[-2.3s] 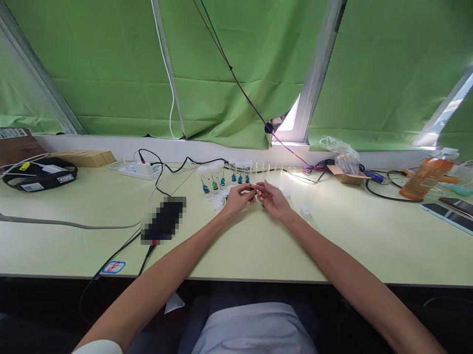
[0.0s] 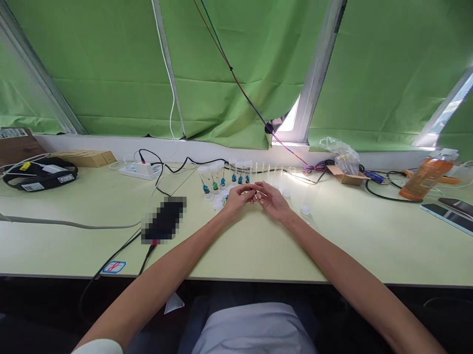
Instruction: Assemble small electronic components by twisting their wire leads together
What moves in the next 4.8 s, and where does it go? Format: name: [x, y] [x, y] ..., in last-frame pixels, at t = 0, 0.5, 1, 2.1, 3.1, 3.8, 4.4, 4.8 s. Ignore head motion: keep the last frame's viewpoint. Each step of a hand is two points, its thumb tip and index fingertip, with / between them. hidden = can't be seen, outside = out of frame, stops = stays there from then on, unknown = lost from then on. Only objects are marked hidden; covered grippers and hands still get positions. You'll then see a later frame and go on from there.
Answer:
right hand: [263, 182]/[258, 184] [263, 181]/[262, 187] [266, 179]/[263, 187] [264, 183]/[261, 183] [265, 181]/[263, 186] [263, 181]/[264, 192] stops

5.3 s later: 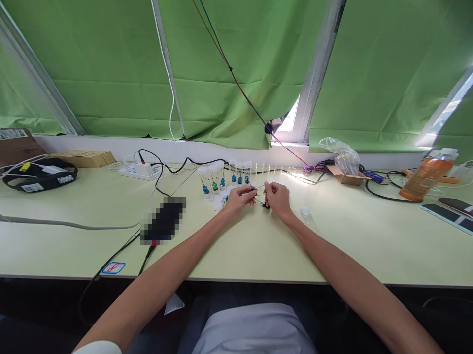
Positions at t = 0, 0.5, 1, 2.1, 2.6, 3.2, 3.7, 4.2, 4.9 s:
thin bent metal wire: [261, 187] [260, 187] [259, 188] [258, 190] [258, 191] [258, 191] [258, 192] [259, 186] [250, 201]
left hand: [258, 192]/[258, 193] [257, 192]/[257, 191] [257, 191]/[256, 189] [255, 185]/[256, 190] [254, 185]/[256, 191] [257, 188]/[257, 194] [257, 189]/[257, 194] [254, 185]/[254, 190] [249, 187]/[247, 189]
right hand: [265, 182]/[266, 195] [264, 182]/[265, 195] [263, 182]/[263, 192] [262, 183]/[261, 192] [262, 183]/[261, 194] [262, 183]/[261, 194] [261, 183]/[262, 195] [265, 180]/[263, 190] [252, 201]/[253, 207]

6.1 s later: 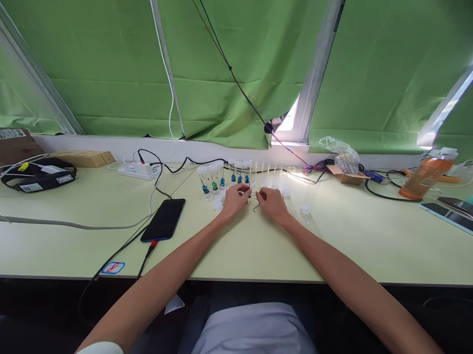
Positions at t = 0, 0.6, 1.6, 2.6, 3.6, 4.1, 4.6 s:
small slim dark component with lead: hidden hidden hidden [243, 200] [249, 189] [251, 187] [257, 184]
left hand: [252, 190]/[252, 193] [256, 199]/[254, 201] [253, 191]/[252, 191] [242, 198]/[246, 202] [251, 185]/[250, 184] [254, 186]/[252, 185] [249, 184]/[249, 185]
right hand: [258, 193]/[259, 201] [259, 192]/[260, 200] [260, 191]/[261, 199] [261, 192]/[260, 196] [251, 194]/[252, 192] [250, 194]/[250, 193] [256, 187]/[256, 188]

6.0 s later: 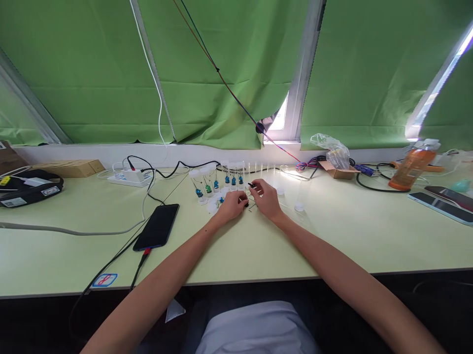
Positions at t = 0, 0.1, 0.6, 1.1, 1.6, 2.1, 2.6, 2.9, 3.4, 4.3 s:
black round component with metal lead: [245, 203] [245, 201] [241, 187] stops
left hand: [248, 200]/[248, 204] [247, 198]/[247, 201] [243, 183]/[239, 187] [243, 183]/[239, 187] [243, 184]/[240, 188] stops

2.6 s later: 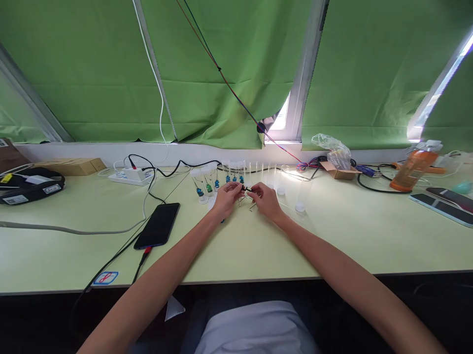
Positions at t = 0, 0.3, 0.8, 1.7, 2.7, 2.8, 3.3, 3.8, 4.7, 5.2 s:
right hand: [248, 192]/[252, 193] [247, 190]/[251, 193] [250, 188]/[250, 194] [252, 183]/[251, 194] [253, 184]/[254, 190] [253, 184]/[254, 191] [250, 187]/[251, 189] [248, 190]/[250, 188] [248, 190]/[249, 188] [250, 185]/[251, 194]

